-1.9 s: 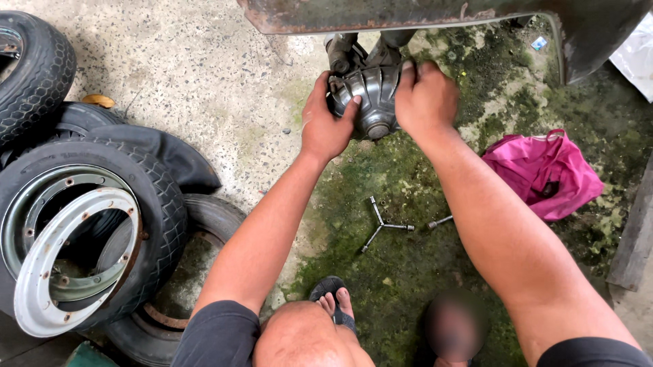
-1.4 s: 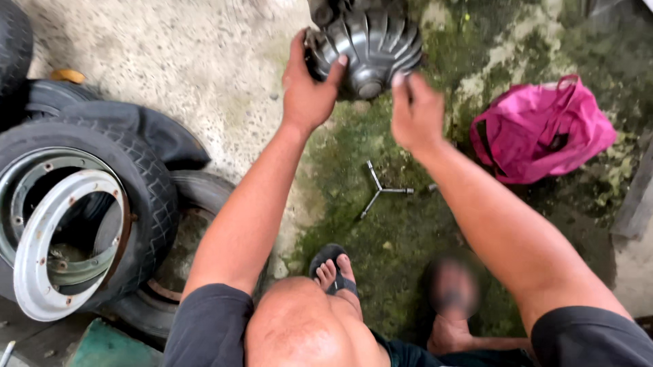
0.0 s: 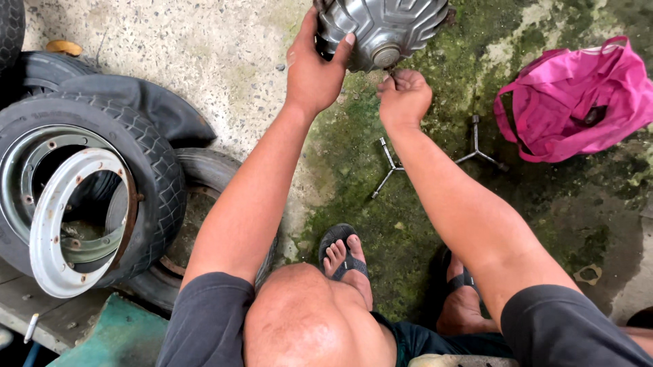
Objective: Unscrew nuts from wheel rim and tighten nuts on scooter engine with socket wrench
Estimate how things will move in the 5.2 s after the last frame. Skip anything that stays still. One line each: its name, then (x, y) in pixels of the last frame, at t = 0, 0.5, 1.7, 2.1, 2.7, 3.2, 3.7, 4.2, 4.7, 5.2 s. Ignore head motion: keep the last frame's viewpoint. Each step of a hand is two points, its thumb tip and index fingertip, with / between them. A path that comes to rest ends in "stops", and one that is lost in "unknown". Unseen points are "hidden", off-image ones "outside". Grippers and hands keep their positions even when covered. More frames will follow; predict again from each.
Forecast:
finned metal brake drum: (382, 29) (382, 13) (382, 20) stops
left hand: (350, 38)/(324, 10) (349, 34)/(315, 6) (351, 47)/(318, 29) (330, 76)/(316, 60) (332, 71)/(336, 85) (345, 99)/(353, 109) (345, 113)/(344, 123) (325, 82)/(334, 89) (331, 81)/(335, 86) (335, 81)/(333, 80)
right hand: (389, 80)/(390, 76) (389, 76)/(391, 77) (416, 63)/(399, 76) (449, 34)/(431, 52) (462, 25)/(438, 35) (401, 129)/(405, 135) (388, 119)/(386, 118) (336, 74)/(343, 75) (331, 71)/(337, 76) (338, 70)/(342, 75)

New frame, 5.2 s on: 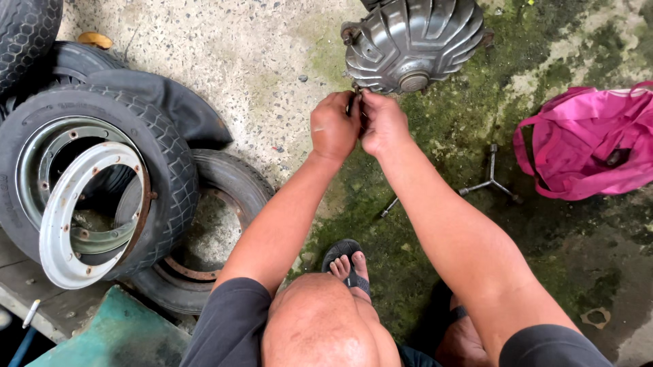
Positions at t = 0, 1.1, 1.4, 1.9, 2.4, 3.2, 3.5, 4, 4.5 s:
left hand: (359, 99)/(356, 97) (363, 95)/(366, 102) (359, 92)/(365, 103) (326, 81)/(353, 96) (329, 78)/(353, 91) (325, 79)/(353, 93) (333, 83)/(359, 99) (337, 89)/(361, 101) (338, 81)/(364, 96)
right hand: (362, 87)/(365, 93) (394, 126)/(394, 130) (410, 146)/(410, 148) (433, 143)/(431, 150) (434, 163)/(435, 159) (414, 184)/(420, 184) (424, 107)/(430, 100) (434, 93)/(431, 96) (439, 87)/(414, 100)

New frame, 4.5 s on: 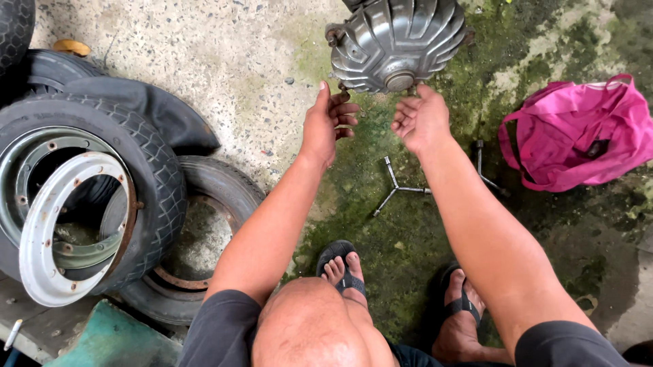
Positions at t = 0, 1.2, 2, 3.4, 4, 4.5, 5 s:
large Y-shaped socket wrench: (480, 175) (480, 175) (480, 175) (480, 175) (482, 176) (494, 168) (460, 156)
small metal nut: (344, 94) (345, 91) (344, 88) (328, 74) stops
left hand: (323, 83)/(350, 96) (340, 92)/(352, 103) (347, 91)/(352, 100) (331, 97)/(328, 90) (345, 179)/(340, 169) (366, 160)/(362, 149) (353, 176)/(350, 168)
right hand: (424, 86)/(400, 99) (426, 89)/(407, 99) (430, 89)/(408, 95) (369, 217)/(376, 220) (477, 176)/(484, 170) (484, 166)/(493, 173) (459, 169)/(448, 161)

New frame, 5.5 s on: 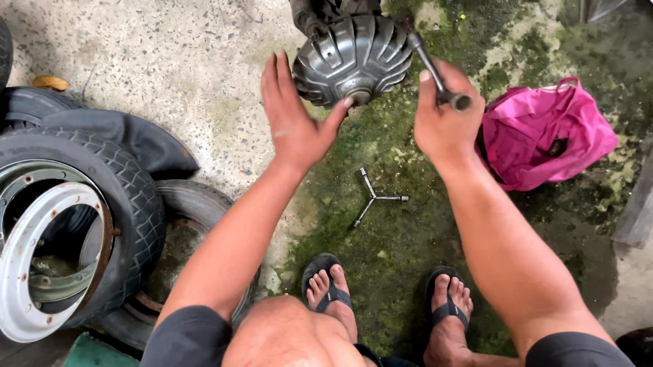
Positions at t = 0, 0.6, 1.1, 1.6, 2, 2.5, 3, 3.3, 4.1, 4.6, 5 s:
large Y-shaped socket wrench: (443, 92) (431, 79) (424, 81) (436, 83) (434, 111) (429, 77) (419, 78) (438, 126) (424, 81) (439, 70) (426, 112)
left hand: (343, 96)/(283, 56) (357, 87)/(293, 30) (356, 86)/(293, 31) (361, 87)/(300, 31) (358, 86)/(299, 33) (359, 86)/(298, 32) (360, 87)/(300, 32) (358, 87)/(297, 37) (359, 86)/(299, 33) (364, 83)/(306, 17) (372, 87)/(344, 3)
right hand: (428, 73)/(426, 64) (425, 67)/(428, 57) (417, 67)/(425, 48) (427, 62)/(409, 56) (433, 90)/(409, 76) (422, 68)/(427, 54) (411, 76)/(415, 40) (434, 98)/(407, 95) (414, 77)/(416, 83) (415, 72)/(424, 54) (425, 97)/(412, 93)

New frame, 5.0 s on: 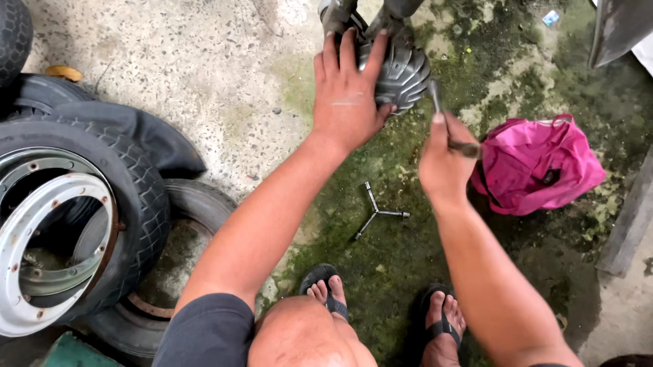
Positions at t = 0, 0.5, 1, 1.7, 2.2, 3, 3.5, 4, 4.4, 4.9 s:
large Y-shaped socket wrench: (446, 135) (447, 108) (455, 101) (429, 118) (437, 103) (435, 97) (442, 99) (430, 124) (437, 102) (442, 100)
left hand: (395, 107)/(380, 29) (385, 92)/(406, 36) (388, 82)/(410, 37) (366, 99)/(320, 58) (383, 83)/(390, 33) (385, 74)/(392, 30) (390, 74)/(397, 39) (404, 74)/(406, 31) (389, 74)/(401, 33) (352, 99)/(307, 80)
right hand: (444, 121)/(431, 116) (440, 91)/(444, 79) (445, 78)/(422, 79) (413, 108)/(411, 92) (426, 88)/(434, 71) (424, 83)/(437, 62) (442, 78)/(418, 66) (439, 108)/(417, 80) (430, 87)/(441, 65) (429, 90)/(435, 73)

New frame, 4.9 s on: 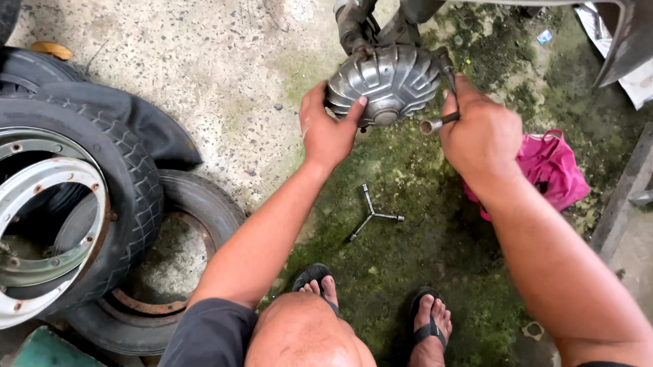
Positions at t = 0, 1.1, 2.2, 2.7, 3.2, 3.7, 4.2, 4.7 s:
large Y-shaped socket wrench: (456, 109) (468, 111) (461, 122) (469, 112) (436, 131) (429, 109) (402, 100) (415, 107)
left hand: (367, 101)/(323, 78) (360, 106)/(337, 86) (365, 97)/(334, 73) (365, 101)/(335, 74) (374, 92)/(337, 55) (372, 93)/(344, 59) (369, 93)/(340, 61) (371, 96)/(348, 62)
right hand: (444, 98)/(451, 82) (453, 91)/(451, 83) (453, 103)/(468, 85) (455, 90)/(456, 88) (420, 116)/(422, 97) (415, 91)/(416, 75) (404, 104)/(419, 71) (424, 82)/(401, 60)

